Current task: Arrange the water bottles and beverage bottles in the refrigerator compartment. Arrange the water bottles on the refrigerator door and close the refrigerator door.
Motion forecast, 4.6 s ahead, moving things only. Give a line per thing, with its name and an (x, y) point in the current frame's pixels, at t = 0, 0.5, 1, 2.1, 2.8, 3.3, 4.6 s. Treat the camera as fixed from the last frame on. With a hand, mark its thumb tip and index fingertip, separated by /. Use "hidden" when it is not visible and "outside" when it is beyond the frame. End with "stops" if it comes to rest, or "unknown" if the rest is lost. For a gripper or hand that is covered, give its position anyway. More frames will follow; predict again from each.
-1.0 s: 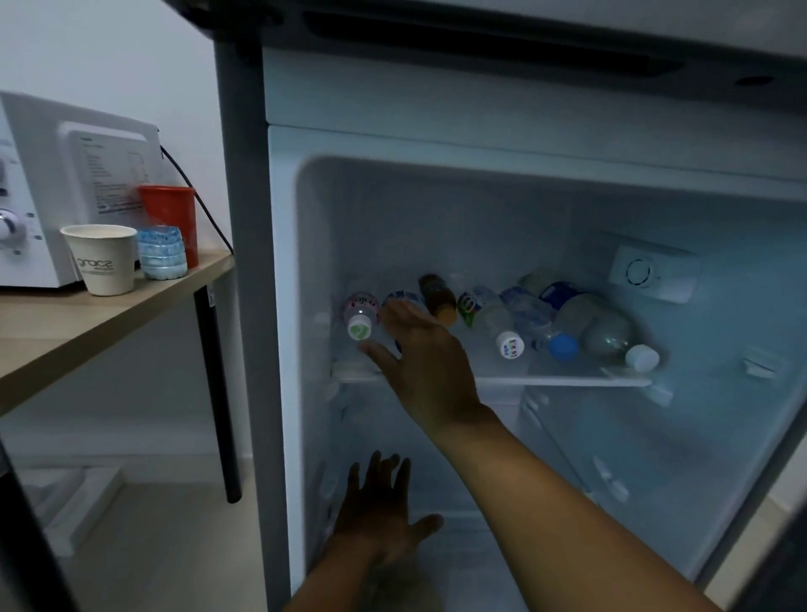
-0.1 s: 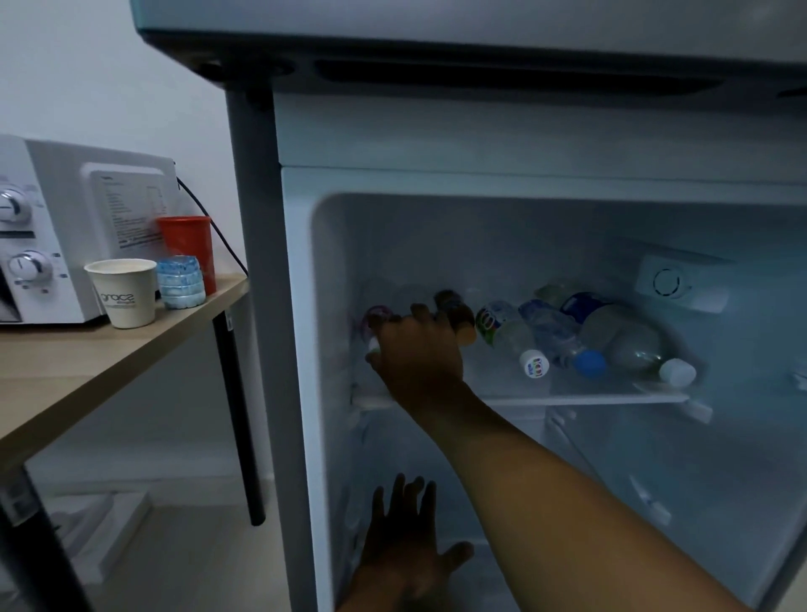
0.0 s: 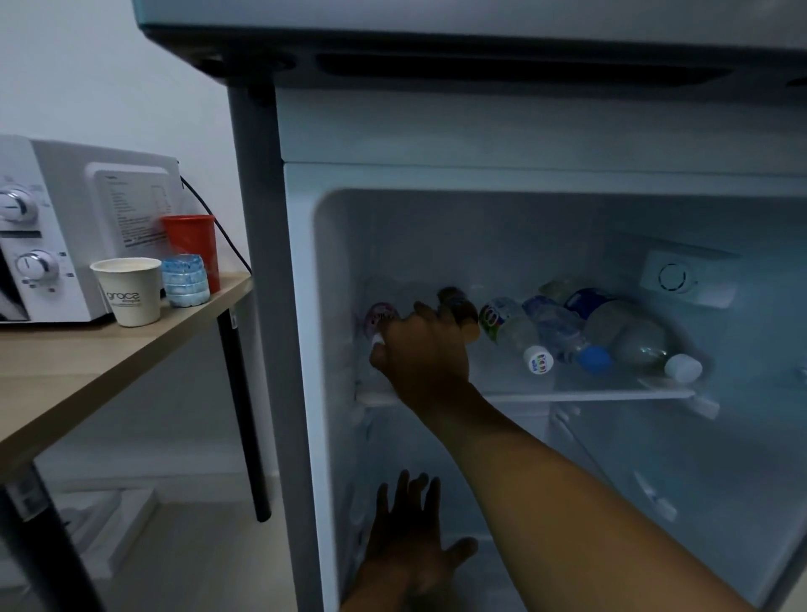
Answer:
small bottle with pink label and white-green cap: (380, 323) (380, 325) (382, 340) stops
left hand: (462, 542)/(433, 475) (465, 544)/(435, 476) (469, 539)/(436, 473) (470, 544)/(434, 479) outside outside outside
right hand: (385, 351)/(395, 336) (371, 352)/(379, 322) (378, 355)/(394, 337) (405, 389)/(410, 355) outside unknown

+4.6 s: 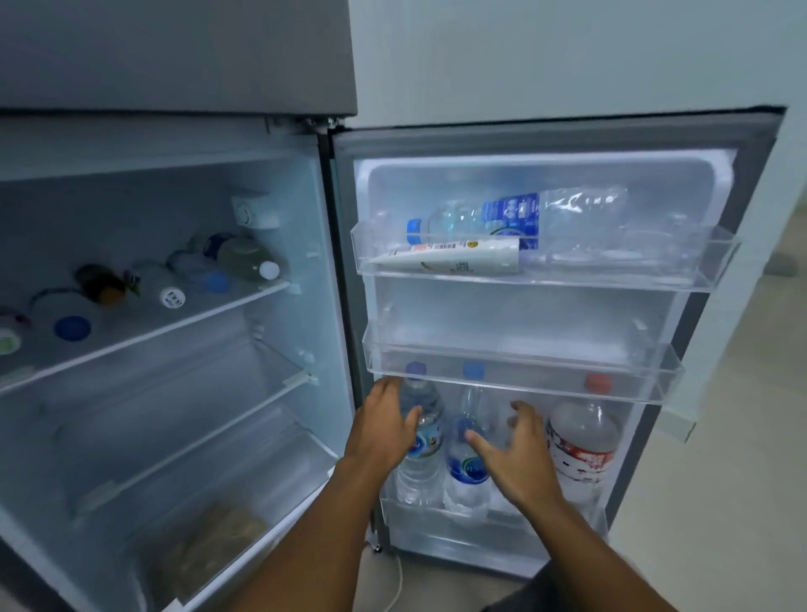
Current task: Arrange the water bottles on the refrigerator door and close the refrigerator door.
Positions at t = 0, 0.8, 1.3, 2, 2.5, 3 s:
lower refrigerator door: (530, 353) (530, 353) (532, 510) outside (224, 475) (194, 370)
left hand: (418, 405)/(408, 379) (483, 398)/(460, 349) (675, 577)/(601, 493) outside (153, 499)/(56, 375) (160, 413)/(57, 325)
right hand: (467, 433)/(508, 403) (643, 416)/(646, 377) outside/(695, 522) outside (262, 455)/(277, 348) (186, 369)/(219, 283)

